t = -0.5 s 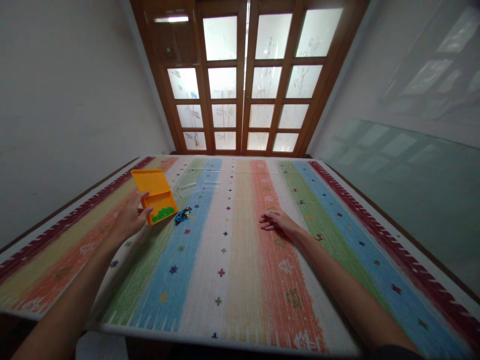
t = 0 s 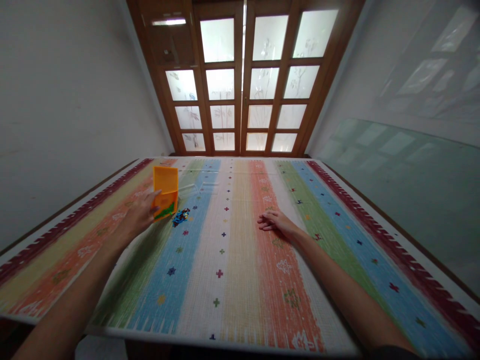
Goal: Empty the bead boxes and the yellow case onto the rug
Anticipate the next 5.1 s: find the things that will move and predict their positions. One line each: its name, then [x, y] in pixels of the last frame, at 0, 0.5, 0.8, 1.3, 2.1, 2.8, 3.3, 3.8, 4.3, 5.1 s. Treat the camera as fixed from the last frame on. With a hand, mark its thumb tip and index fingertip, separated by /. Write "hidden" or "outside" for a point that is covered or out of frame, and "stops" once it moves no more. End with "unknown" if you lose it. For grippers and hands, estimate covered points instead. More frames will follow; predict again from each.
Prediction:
yellow hinged plastic case: [166, 192] [172, 193] [177, 193] [181, 193] [235, 222] [238, 214] [239, 208] [236, 191] stops
bunch of green beads: [167, 211] [175, 215] stops
left hand: [159, 206]/[163, 196] [159, 209]/[167, 196] [153, 214]/[170, 203] [151, 218]/[174, 204] [223, 226]/[227, 215] [190, 218]/[184, 207] [190, 211]/[192, 210] [191, 211]/[194, 211] [191, 212]/[194, 210] [174, 203]/[183, 203]
right hand: [260, 215]/[261, 219] [259, 216]/[261, 219] [260, 216]/[261, 219] [259, 216]/[261, 220] [236, 245]/[238, 250] [237, 233]/[239, 237] [238, 229]/[237, 232] [236, 206]/[235, 210] [233, 204]/[233, 208] [233, 214]/[229, 210]

